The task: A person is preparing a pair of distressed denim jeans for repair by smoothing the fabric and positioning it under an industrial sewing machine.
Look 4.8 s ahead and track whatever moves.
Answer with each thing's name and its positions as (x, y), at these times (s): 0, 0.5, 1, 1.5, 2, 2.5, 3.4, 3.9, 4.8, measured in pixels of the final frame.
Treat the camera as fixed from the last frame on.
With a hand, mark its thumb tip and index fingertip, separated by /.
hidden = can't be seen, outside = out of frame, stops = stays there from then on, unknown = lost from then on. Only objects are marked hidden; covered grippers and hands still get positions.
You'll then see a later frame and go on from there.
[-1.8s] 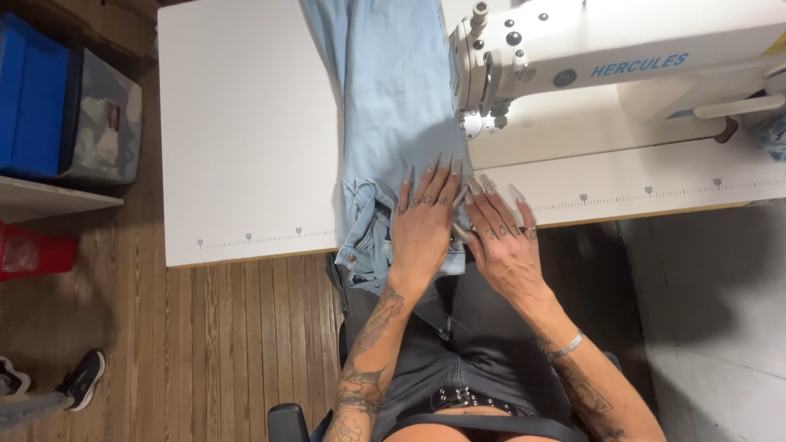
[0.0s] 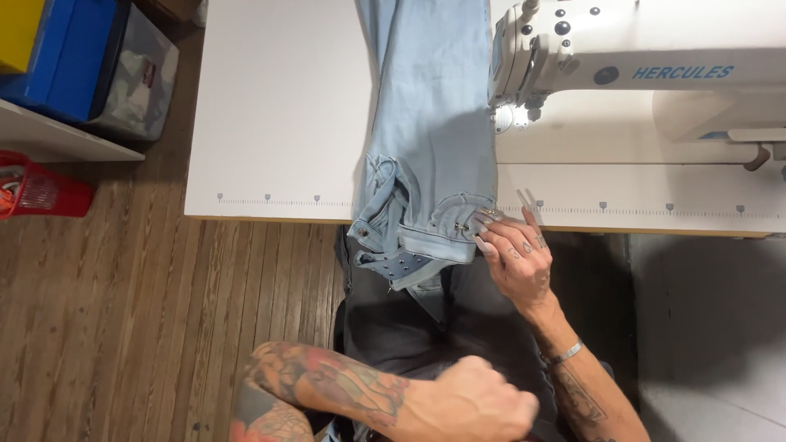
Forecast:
light blue denim jeans: (430, 153) (430, 154) (428, 150) (437, 149) (433, 143) (429, 145) (427, 130) (429, 127) (437, 127)
left hand: (538, 437)/(502, 414) (471, 412)/(463, 415) unknown
right hand: (482, 240)/(484, 234) (485, 243)/(483, 236) (483, 240)/(482, 234) (482, 249)/(485, 234) (476, 248)/(480, 233) (480, 247)/(481, 219) (466, 239)/(478, 205) (463, 234)/(474, 200) (502, 209)/(504, 192)

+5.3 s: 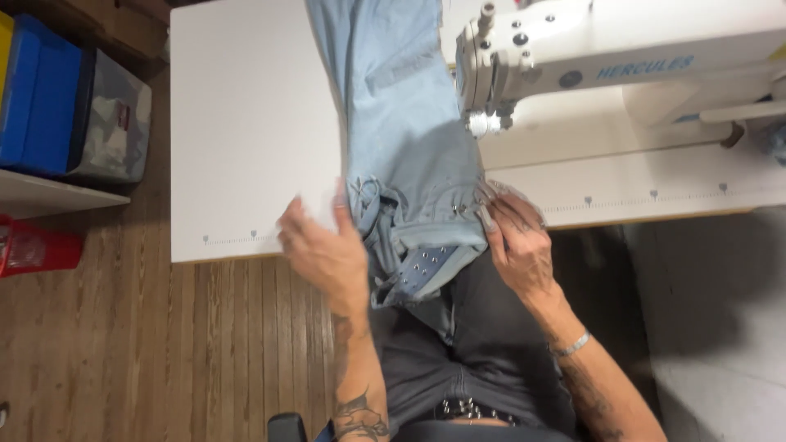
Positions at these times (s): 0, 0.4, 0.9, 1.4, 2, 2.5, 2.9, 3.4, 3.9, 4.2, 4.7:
light blue denim jeans: (411, 150) (408, 155) (407, 164) (400, 161) (397, 160) (406, 164) (404, 161) (406, 150) (405, 151) (406, 148) (408, 140)
left hand: (350, 203)/(314, 194) (356, 212)/(351, 222) (503, 256)/(457, 244) (399, 218)/(403, 238) (397, 211)/(402, 228) (483, 259)/(474, 259) (450, 209)/(451, 195) (445, 193)/(451, 166) (449, 209)/(462, 190) (437, 186)/(444, 160) (436, 175)/(443, 141)
right hand: (485, 224)/(485, 210) (477, 225)/(480, 213) (563, 227)/(550, 214) (535, 241)/(525, 231) (492, 203)/(488, 196) (501, 206)/(508, 187) (479, 240)/(478, 217) (462, 250)/(472, 224) (500, 258)/(498, 237) (441, 276)/(450, 226) (434, 265)/(432, 232)

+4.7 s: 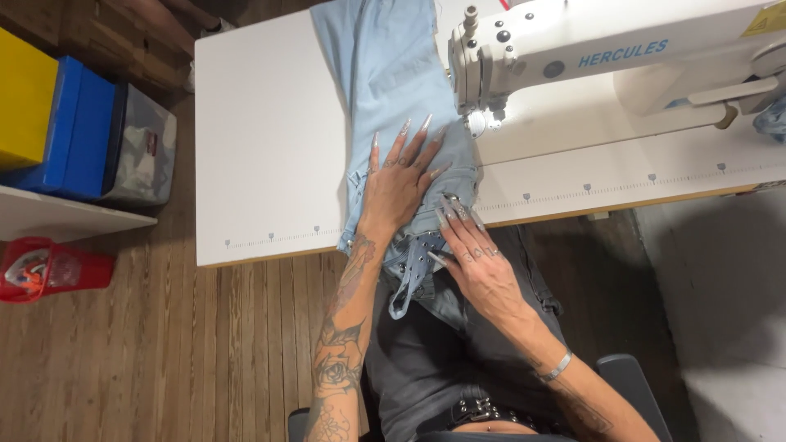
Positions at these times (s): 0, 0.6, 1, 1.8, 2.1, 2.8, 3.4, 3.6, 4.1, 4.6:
light blue denim jeans: (409, 138) (408, 144) (412, 152) (409, 156) (405, 152) (405, 150) (404, 152) (403, 151) (399, 147) (398, 144)
left hand: (438, 170)/(443, 138) (461, 196)/(463, 166) (441, 229)/(451, 213) (459, 237)/(464, 232) (446, 231)/(450, 225) (435, 166)/(439, 135) (436, 165)/(441, 133) (435, 160)/(440, 130) (424, 149)/(432, 120) (422, 144)/(429, 111)
right hand: (439, 253)/(436, 221) (485, 222)/(493, 203) (468, 236)/(479, 213) (472, 235)/(481, 198) (448, 230)/(461, 191) (429, 243)/(456, 188) (429, 241)/(458, 187) (427, 235)/(458, 182) (429, 222)/(458, 171) (430, 213)/(461, 167)

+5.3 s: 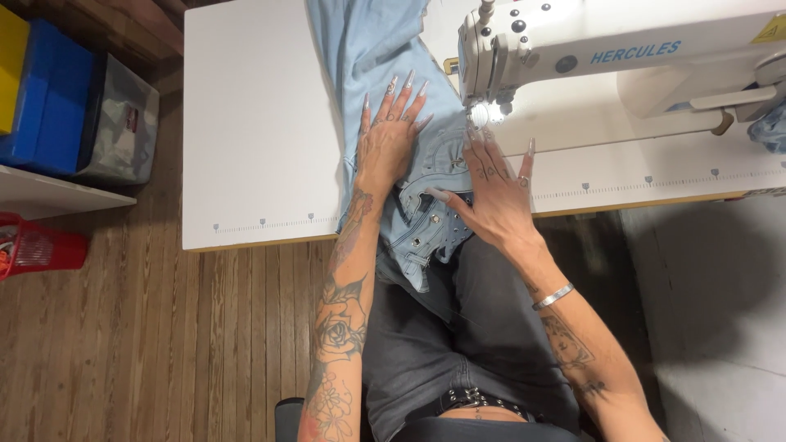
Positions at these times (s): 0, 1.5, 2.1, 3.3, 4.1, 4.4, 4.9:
left hand: (424, 118)/(428, 86) (454, 167)/(462, 144) (457, 164)/(466, 140) (449, 141)/(449, 114) (454, 161)/(444, 114) stops
right hand: (434, 192)/(463, 142) (443, 212)/(460, 185) (445, 211)/(459, 184) (521, 203)/(529, 182) (682, 135)/(720, 119) (664, 140)/(684, 127) (696, 146)/(699, 147)

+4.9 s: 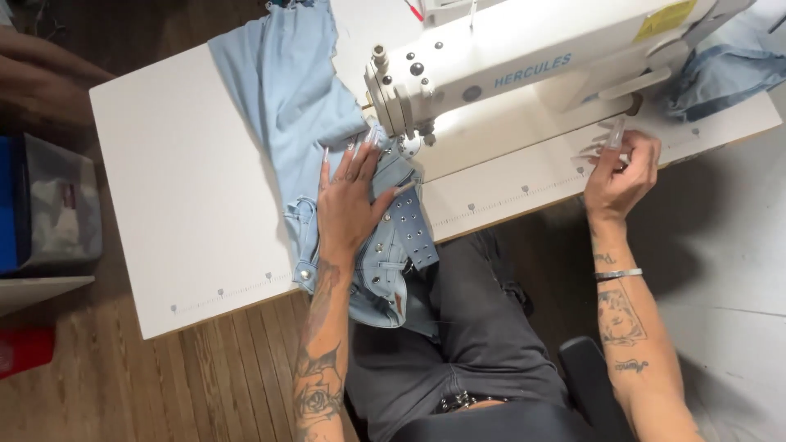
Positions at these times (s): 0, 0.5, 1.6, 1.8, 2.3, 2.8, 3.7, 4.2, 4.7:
light blue denim jeans: (338, 166) (331, 173) (258, 189) (247, 199) (246, 199) (255, 195) (237, 190) (243, 188) (243, 185)
left hand: (397, 188)/(374, 146) (398, 188)/(374, 146) (307, 224)/(299, 195) (284, 225)/(284, 206) (253, 215)/(264, 204) (335, 206)/(287, 150) (261, 185)/(262, 165) (284, 180)/(283, 168) (290, 180)/(294, 185)
right hand: (612, 140)/(617, 137) (585, 149)/(596, 134) (459, 193)/(471, 172) (369, 213)/(360, 180) (312, 178)/(328, 188) (312, 163)/(329, 181) (287, 180)/(304, 175) (294, 162)/(308, 177) (293, 163)/(307, 173)

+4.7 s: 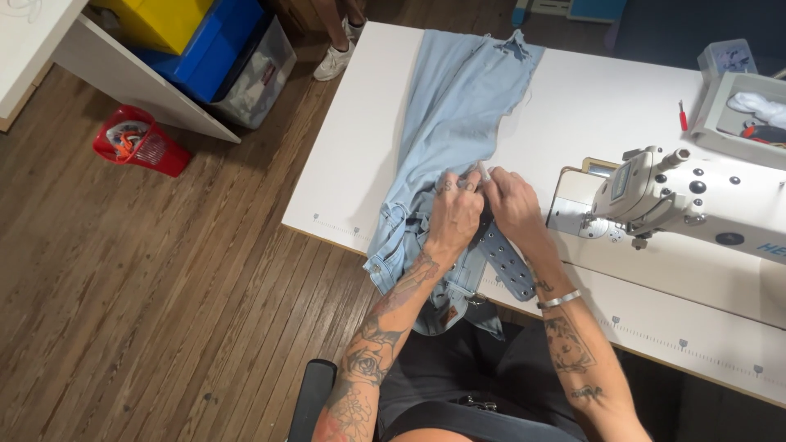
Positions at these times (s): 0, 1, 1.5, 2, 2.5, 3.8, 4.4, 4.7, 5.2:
light blue denim jeans: (438, 169) (438, 173) (401, 212) (315, 330) (265, 410) (478, 387) (498, 407) (492, 424) (496, 411)
left hand: (477, 191)/(476, 197) (466, 200)/(471, 191) (351, 247)/(344, 230) outside (114, 430)/(82, 435) (333, 320)/(334, 296) (472, 375)/(469, 369) (470, 368)/(462, 371) (458, 365)/(460, 363)
right hand: (488, 180)/(491, 194) (484, 196)/(491, 196) (494, 205)/(514, 163) (470, 159)/(445, 148) (487, 251)/(477, 254) (692, 392)/(699, 394) (726, 431)/(739, 440) (634, 421)/(629, 394) (525, 352)/(518, 349)

